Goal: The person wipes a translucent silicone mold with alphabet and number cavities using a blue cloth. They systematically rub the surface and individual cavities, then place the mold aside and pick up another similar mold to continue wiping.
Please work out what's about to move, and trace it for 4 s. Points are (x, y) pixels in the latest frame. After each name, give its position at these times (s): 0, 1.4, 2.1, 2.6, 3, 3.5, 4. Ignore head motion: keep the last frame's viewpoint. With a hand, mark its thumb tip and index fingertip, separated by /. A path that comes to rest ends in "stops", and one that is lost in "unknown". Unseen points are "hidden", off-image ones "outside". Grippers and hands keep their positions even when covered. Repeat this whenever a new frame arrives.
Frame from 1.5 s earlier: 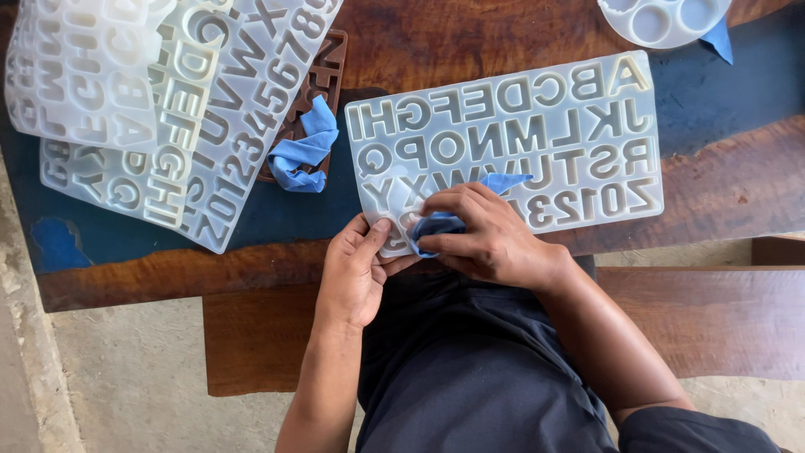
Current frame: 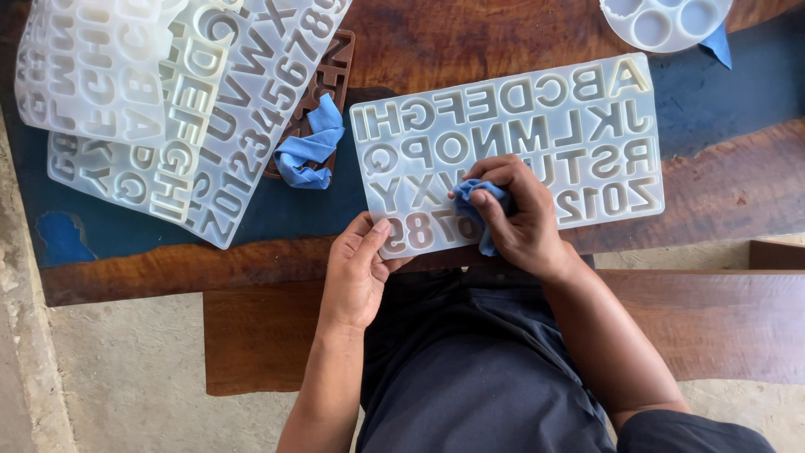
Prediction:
left hand: (385, 222)/(393, 217) (386, 216)/(405, 202) (390, 216)/(414, 206) (388, 216)/(410, 207) (391, 222)/(404, 216) (410, 238)/(414, 224) (413, 231)/(416, 224)
right hand: (473, 195)/(470, 193) (437, 231)/(436, 229) (441, 231)/(435, 219) (444, 225)/(447, 221) (454, 215)/(468, 220) (441, 223)/(436, 216) (442, 255)/(436, 247)

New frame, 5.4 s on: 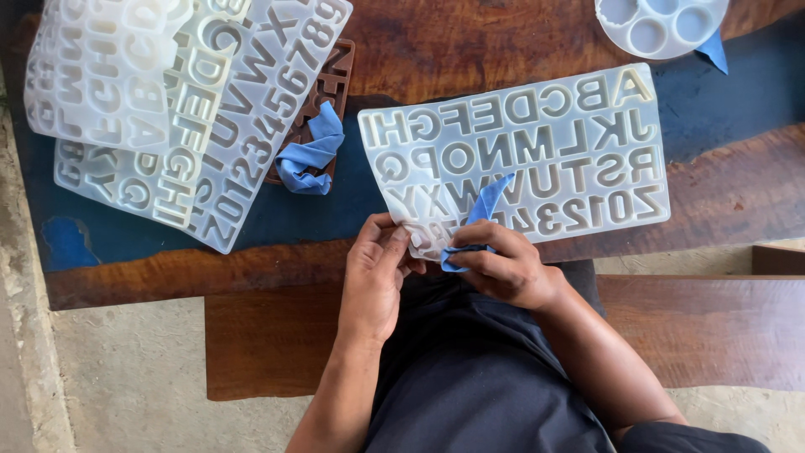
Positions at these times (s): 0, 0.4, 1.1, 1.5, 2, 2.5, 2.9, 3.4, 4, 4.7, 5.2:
left hand: (405, 227)/(408, 221) (402, 231)/(410, 226) (412, 235)/(419, 231) (412, 233)/(417, 234) (409, 229)/(415, 228) (408, 224)/(414, 224) (409, 224)/(413, 223) (432, 231)/(420, 221) (429, 229)/(417, 226) (412, 230)/(418, 231) (408, 231)/(416, 235)
right hand: (449, 262)/(449, 264) (453, 260)/(451, 262) (446, 262)/(446, 255) (454, 266)/(446, 262) (465, 257)/(454, 263) (447, 258)/(438, 257) (469, 245)/(450, 244) (444, 243)/(448, 238) (454, 255)/(442, 250) (439, 256)/(428, 246) (447, 248)/(444, 246)

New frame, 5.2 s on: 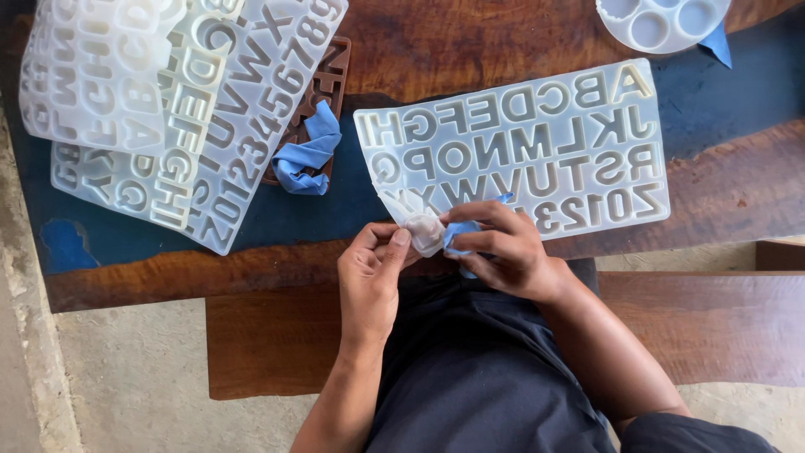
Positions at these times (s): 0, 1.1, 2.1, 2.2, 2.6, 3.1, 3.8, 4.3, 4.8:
large translucent alphabet and number mold: (512, 157) (514, 161) (512, 161) (515, 162) (508, 162) (510, 159) (601, 130) (627, 145) (627, 145)
blue wiping cloth: (463, 235) (461, 238) (464, 208) (450, 226) (464, 229) (528, 217) (629, 175) (646, 183) (694, 191)
small translucent alphabet mold: (97, 68) (97, 68) (97, 68) (97, 68) (97, 68) (97, 68) (97, 68) (76, 50) outside
left hand: (406, 231)/(414, 235) (379, 239)/(383, 235) (396, 229)/(395, 232) (400, 228)/(399, 231) (399, 236)/(402, 237) (402, 211)/(374, 168) (421, 168)/(407, 142) (122, 116)/(73, 64) outside
right hand: (446, 249)/(442, 247) (444, 260)/(438, 257) (464, 222)/(456, 212) (438, 241)/(425, 226) (437, 265)/(433, 260) (559, 198)/(547, 187) (685, 133)/(671, 133) (716, 145)/(685, 120) (734, 158)/(742, 156)

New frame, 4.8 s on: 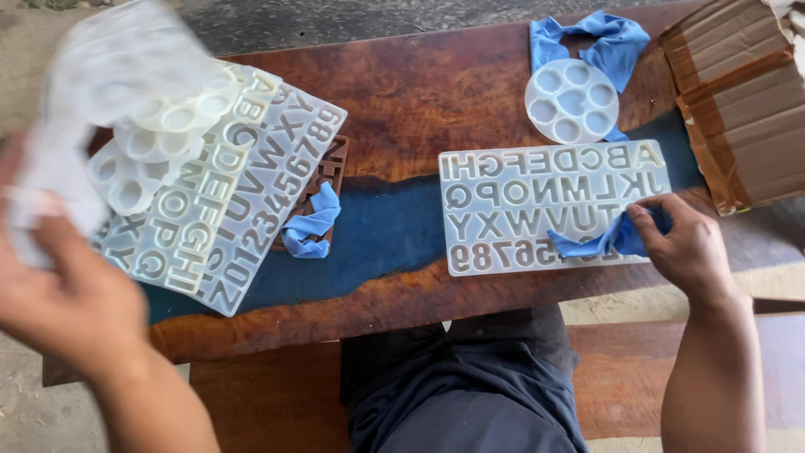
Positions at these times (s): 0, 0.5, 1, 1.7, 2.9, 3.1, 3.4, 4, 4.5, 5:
blue wiping cloth: (613, 237) (625, 262) (628, 272) (627, 187) (603, 237) (566, 208) (531, 213) (527, 215) (499, 217) (570, 205)
small translucent alphabet mold: (101, 113) (518, 237) (540, 245) (525, 233) (505, 265) (490, 253) (487, 262) (486, 266) (487, 269) (496, 265)
left hand: (92, 209)/(80, 190) (495, 312)/(514, 268) (473, 180)/(470, 155) (473, 270)/(460, 254) (525, 203)/(522, 187) (490, 186)/(480, 181) (478, 194)/(472, 198) (474, 197)/(470, 195) (470, 199)/(467, 198) (480, 197)/(473, 192)
right hand: (631, 210)/(637, 211) (640, 250)/(636, 255) (644, 274)/(638, 265) (602, 183)/(612, 170) (592, 230)/(603, 239) (552, 219)/(572, 220) (506, 230)/(522, 228) (512, 217)/(514, 220) (515, 238)/(498, 224) (563, 195)/(566, 202)

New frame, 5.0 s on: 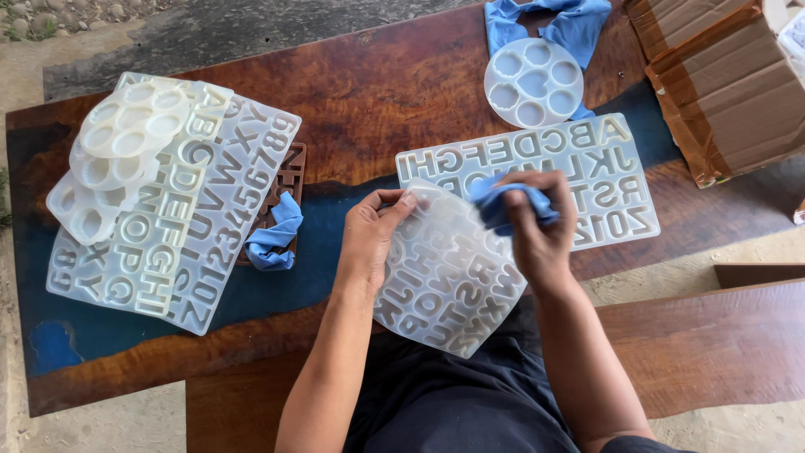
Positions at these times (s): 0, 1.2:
blue wiping cloth: (506, 204) (466, 204)
left hand: (417, 201)/(414, 194) (433, 201)/(431, 196)
right hand: (495, 194)/(503, 200) (465, 205)/(456, 192)

